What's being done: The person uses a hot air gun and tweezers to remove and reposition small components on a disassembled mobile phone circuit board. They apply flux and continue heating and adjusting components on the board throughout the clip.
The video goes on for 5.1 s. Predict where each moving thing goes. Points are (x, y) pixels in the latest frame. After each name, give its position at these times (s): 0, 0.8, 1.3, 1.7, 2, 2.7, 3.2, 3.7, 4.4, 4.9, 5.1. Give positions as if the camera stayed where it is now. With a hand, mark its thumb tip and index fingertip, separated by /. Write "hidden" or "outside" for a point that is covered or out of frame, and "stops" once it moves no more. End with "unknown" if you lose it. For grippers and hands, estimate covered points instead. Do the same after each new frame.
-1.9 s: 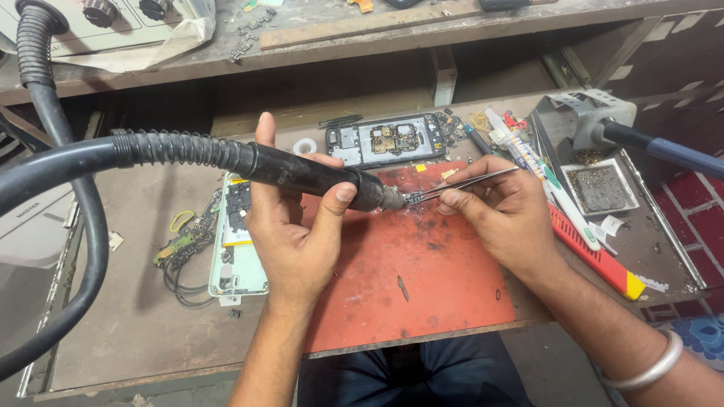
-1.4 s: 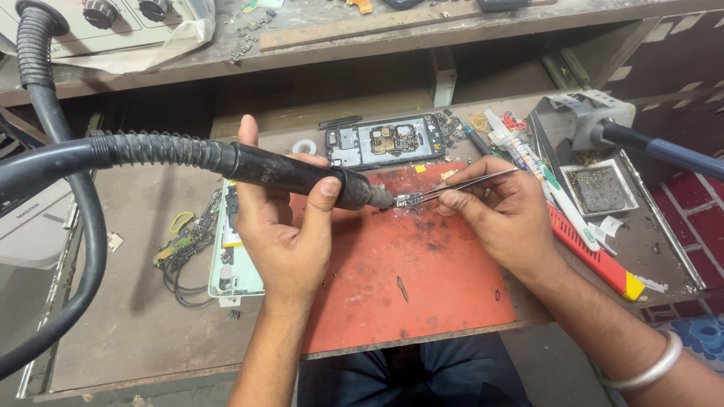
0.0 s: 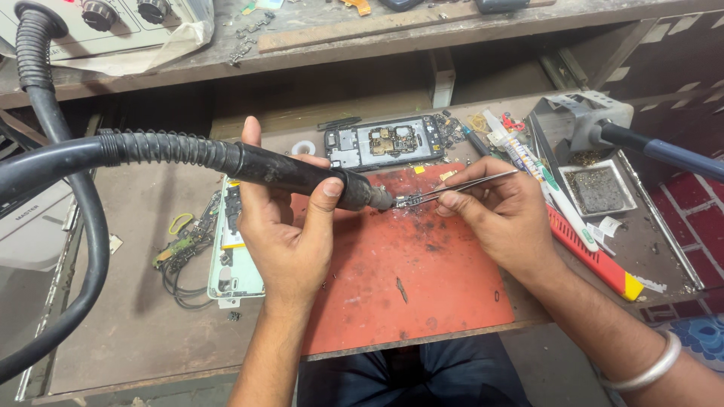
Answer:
metal tweezers: (464, 185) (462, 188) (461, 187) (462, 186) (463, 186) (467, 185) (466, 187) (483, 173) (492, 164) (483, 171) (481, 171)
left hand: (335, 178)/(252, 124) (336, 179)/(254, 122) (337, 179)/(252, 123) (338, 180)/(254, 126) (338, 181)/(253, 125) (337, 180)/(254, 125) (336, 181)/(253, 124) (335, 181)/(249, 124) (330, 178)/(244, 126) (327, 178)/(242, 131) (326, 180)/(242, 134)
right hand: (450, 195)/(451, 187) (444, 201)/(446, 189) (444, 200)/(445, 189) (445, 198)/(447, 188) (446, 198)/(448, 188) (449, 198)/(453, 186) (447, 199)/(449, 188) (464, 180)/(468, 172) (478, 167)/(484, 161) (466, 177)/(472, 167) (465, 176)/(469, 166)

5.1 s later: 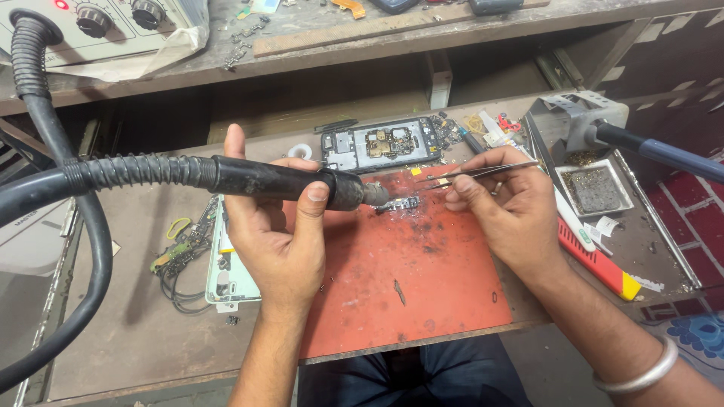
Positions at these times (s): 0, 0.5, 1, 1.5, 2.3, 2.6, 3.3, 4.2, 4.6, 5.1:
black hot air gun handpiece: (295, 184) (302, 184) (316, 181) (316, 182) (320, 181) (321, 181) (305, 180) (305, 182) (301, 182) (299, 178)
metal tweezers: (476, 173) (474, 176) (472, 181) (466, 185) (476, 187) (482, 178) (493, 165) (483, 177) (460, 187) (516, 145)
tiny dark component: hidden hidden hidden hidden hidden (429, 214) (432, 179) stops
left hand: (321, 184)/(237, 140) (328, 183)/(243, 134) (339, 185)/(256, 130) (339, 185)/(258, 129) (341, 183)/(259, 127) (342, 184)/(261, 128) (333, 180)/(248, 132) (330, 181)/(245, 131) (326, 182)/(237, 132) (326, 179)/(238, 134)
right hand: (460, 178)/(464, 168) (458, 182)/(462, 171) (455, 188)/(458, 180) (453, 193)/(453, 186) (458, 194)/(463, 194) (466, 185)/(470, 181) (470, 173)/(475, 164) (458, 182)/(461, 179) (440, 197)/(443, 188) (501, 155)/(506, 142)

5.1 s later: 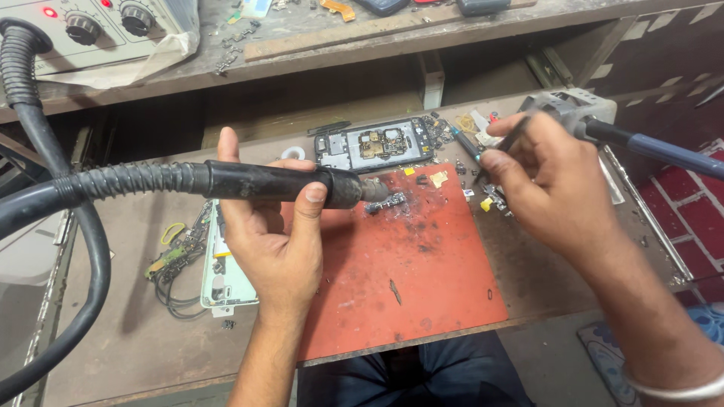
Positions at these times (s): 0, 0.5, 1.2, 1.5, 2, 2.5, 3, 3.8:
black hot air gun handpiece: (292, 184) (293, 186) (296, 187) (294, 186) (303, 187) stops
metal tweezers: (500, 149) (472, 176) (472, 176) (472, 176) (472, 176) hidden hidden hidden
flux syringe: (486, 130) (486, 130) (494, 138) (501, 125) (463, 155) (448, 179) (446, 188) (452, 188)
left hand: (318, 185)/(230, 142) (319, 186)/(230, 140) (322, 186)/(235, 140) (319, 186)/(233, 141) (323, 185)/(239, 142) (328, 183)/(247, 144) stops
right hand: (491, 157)/(495, 145) (460, 181)/(477, 158) (501, 156)/(509, 126) (507, 146)/(513, 109) (473, 146)/(542, 62) (459, 160)/(517, 113) (454, 165)/(509, 126) (453, 166)/(510, 128)

